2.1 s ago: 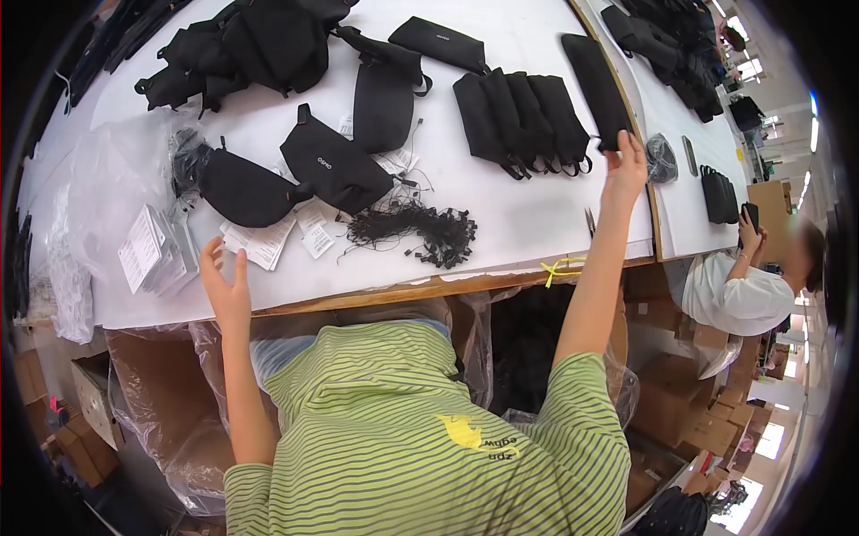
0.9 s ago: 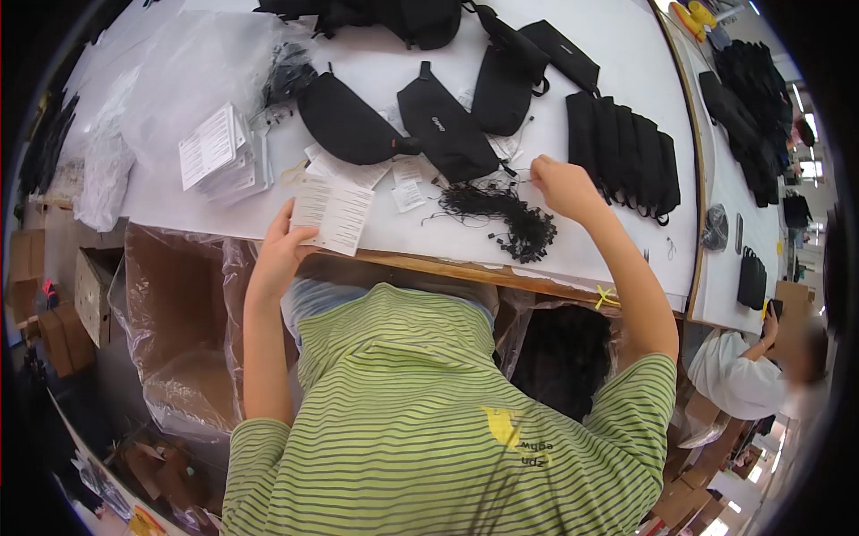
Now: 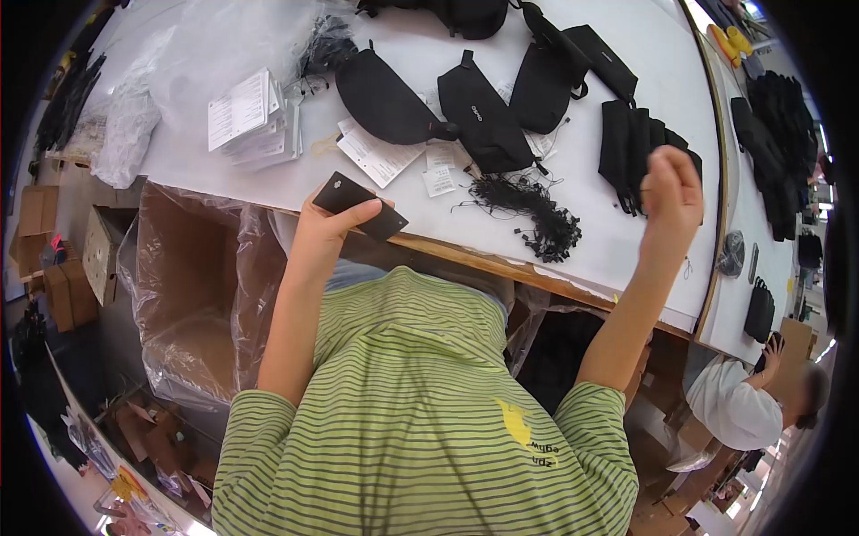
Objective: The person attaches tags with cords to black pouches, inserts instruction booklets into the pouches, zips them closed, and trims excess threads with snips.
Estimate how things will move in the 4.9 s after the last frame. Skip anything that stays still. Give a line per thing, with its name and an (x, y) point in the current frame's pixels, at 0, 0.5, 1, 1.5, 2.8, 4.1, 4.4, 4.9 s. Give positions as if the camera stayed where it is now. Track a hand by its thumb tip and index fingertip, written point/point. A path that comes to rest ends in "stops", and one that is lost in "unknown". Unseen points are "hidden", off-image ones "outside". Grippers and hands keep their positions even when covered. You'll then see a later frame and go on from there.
black zip pouch: (384, 100) (384, 100) (384, 100) (384, 100) (381, 151) (385, 158) (384, 158) (411, 186)
folded black and white booklet tag: (360, 206) (402, 230) (415, 267) (437, 289) (404, 238) (418, 211) (418, 211) (455, 195)
black tag cord: (568, 158) (456, 223) (446, 233) (462, 248) (396, 211) (415, 224) (416, 224) (477, 243)
left hand: (376, 204)/(369, 188) (414, 219)/(394, 221) (429, 281)/(430, 259) (452, 243)/(449, 242) (361, 212)/(358, 208) (409, 243)/(408, 234) (412, 242)/(408, 235) (391, 161)/(439, 158)
right hand: (653, 156)/(649, 151) (458, 231)/(471, 227) (467, 243)/(476, 232) (468, 256)/(475, 248) (412, 234)/(416, 219) (427, 221)/(430, 224) (425, 223)/(427, 224) (483, 253)/(489, 261)

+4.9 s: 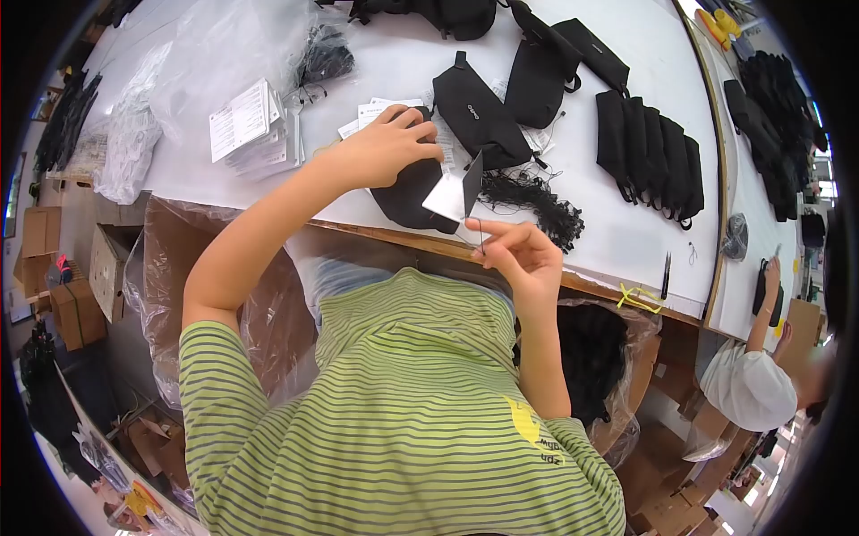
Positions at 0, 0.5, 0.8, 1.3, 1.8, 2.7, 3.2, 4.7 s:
black zip pouch: (413, 188) (395, 170) (386, 183) (391, 167) (387, 151) (434, 274) (441, 255) (483, 219)
folded black and white booklet tag: (456, 190) (467, 218) (456, 253) (429, 222) (481, 235) (559, 211) (540, 198) hidden
black tag cord: (481, 236) (487, 250) (474, 244) (466, 216) (457, 187) (522, 254) (529, 244) hidden
left hand: (392, 163)/(438, 157) (366, 172)/(368, 160) (366, 192)/(370, 179) (374, 179)/(373, 165) (364, 158)/(364, 145) (412, 303)/(408, 286) (408, 276)/(408, 258) (458, 183)/(457, 174)
right hand: (487, 246)/(494, 253) (495, 260)/(502, 262) (488, 261)/(497, 246) (435, 227)/(458, 184) (461, 258)/(491, 221) (565, 201)/(554, 208) (549, 190)/(544, 197) (502, 253)/(508, 240)

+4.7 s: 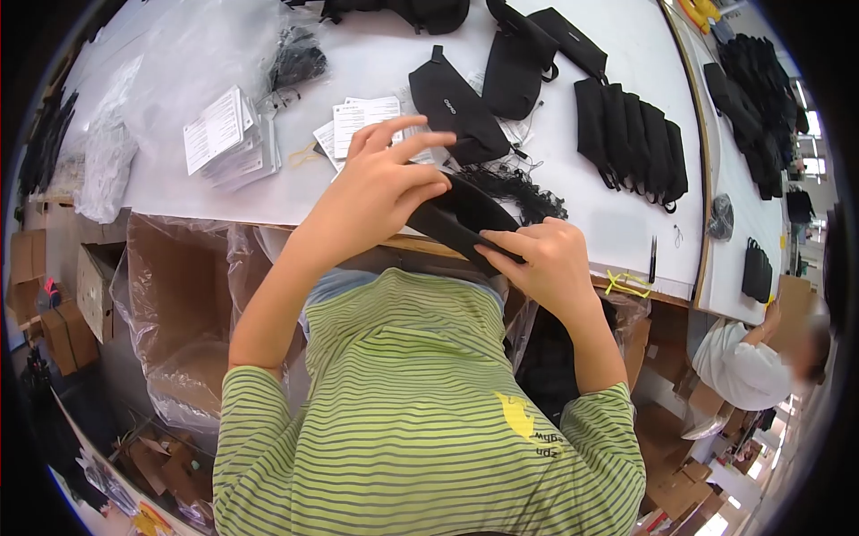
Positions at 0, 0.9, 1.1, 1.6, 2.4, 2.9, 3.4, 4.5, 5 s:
black zip pouch: (464, 220) (425, 210) (437, 223) (383, 175) (354, 173) (324, 173) (348, 178) (407, 204) (710, 153)
left hand: (437, 182)/(436, 173) (431, 211)/(427, 183) (444, 225)/(439, 196) (374, 151)/(386, 150) (343, 150)/(357, 152) (308, 156)/(328, 149) (339, 160)/(351, 154) (358, 204)/(352, 190) (330, 208)/(318, 190)
right hand: (486, 250)/(491, 236) (491, 166)/(471, 149) (486, 150)/(490, 136) (434, 262)/(440, 251) (407, 267)/(412, 246) (386, 283)/(398, 272) (400, 253)/(405, 241) (463, 225)/(463, 201) (716, 201)/(716, 197)

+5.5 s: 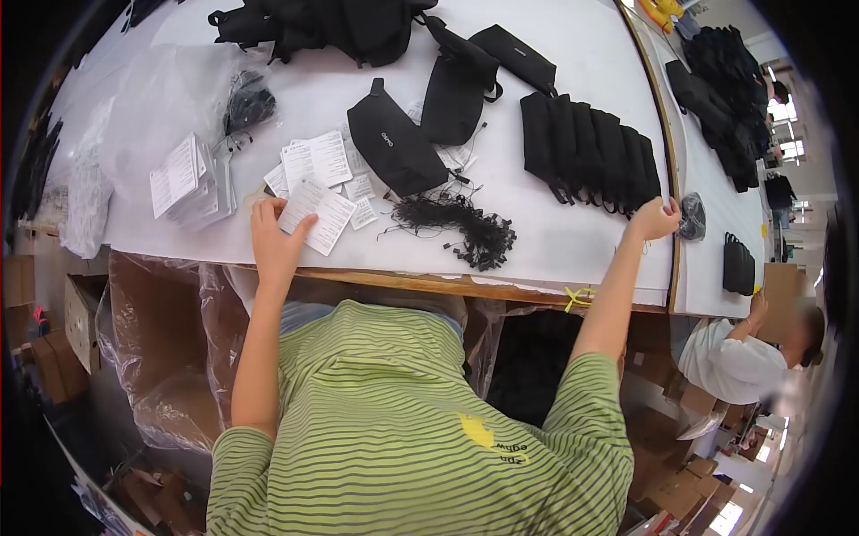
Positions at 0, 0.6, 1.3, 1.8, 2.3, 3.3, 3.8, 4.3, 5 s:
folded black and white booklet tag: (317, 216) (257, 247) (255, 260) (278, 281) (293, 290) (332, 276) (329, 288) (345, 290) (416, 280)
black tag cord: hidden (386, 209) (458, 136) (348, 233) (352, 238) (382, 246) (386, 247) (399, 251) (467, 252)
black zip pouch with white logo: (395, 145) (395, 145) (395, 145) (395, 145) (395, 145) (395, 145) (395, 145) (388, 137) (376, 122)
left hand: (309, 217)/(283, 204) (302, 235)/(280, 222) (308, 240)/(298, 223) (324, 255)/(321, 230) (337, 267)/(337, 244) (373, 278)/(366, 242) outside/(435, 511) (423, 181)/(471, 157) (391, 55)/(389, 46)
right hand: (656, 190)/(664, 195) (387, 211)/(391, 207) (483, 128)/(485, 121) (355, 242)/(359, 235) (352, 248)/(360, 240) (387, 267)/(384, 263) (391, 268)/(391, 268) (402, 274)/(401, 272) (467, 266)/(464, 266)

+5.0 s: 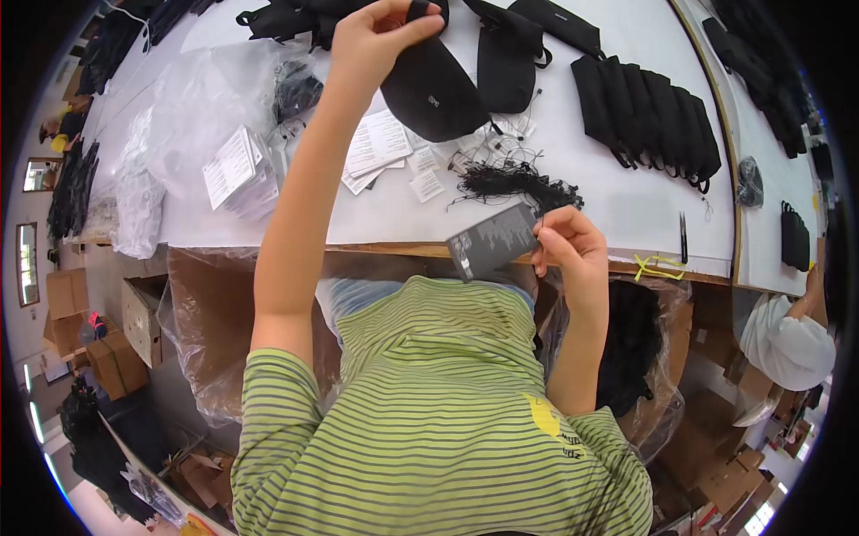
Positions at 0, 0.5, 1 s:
folded black and white booklet tag: (493, 241) (439, 256) (389, 245)
black tag cord: (540, 214) (434, 223) (423, 231)
black zip pouch with white logo: (432, 91) (430, 182) (394, 185)
left hand: (438, 23)/(433, 16) (419, 237)/(425, 216) (333, 221)/(335, 217)
right hand: (541, 229)/(537, 230) (441, 237)/(442, 227) (487, 228)/(495, 215)

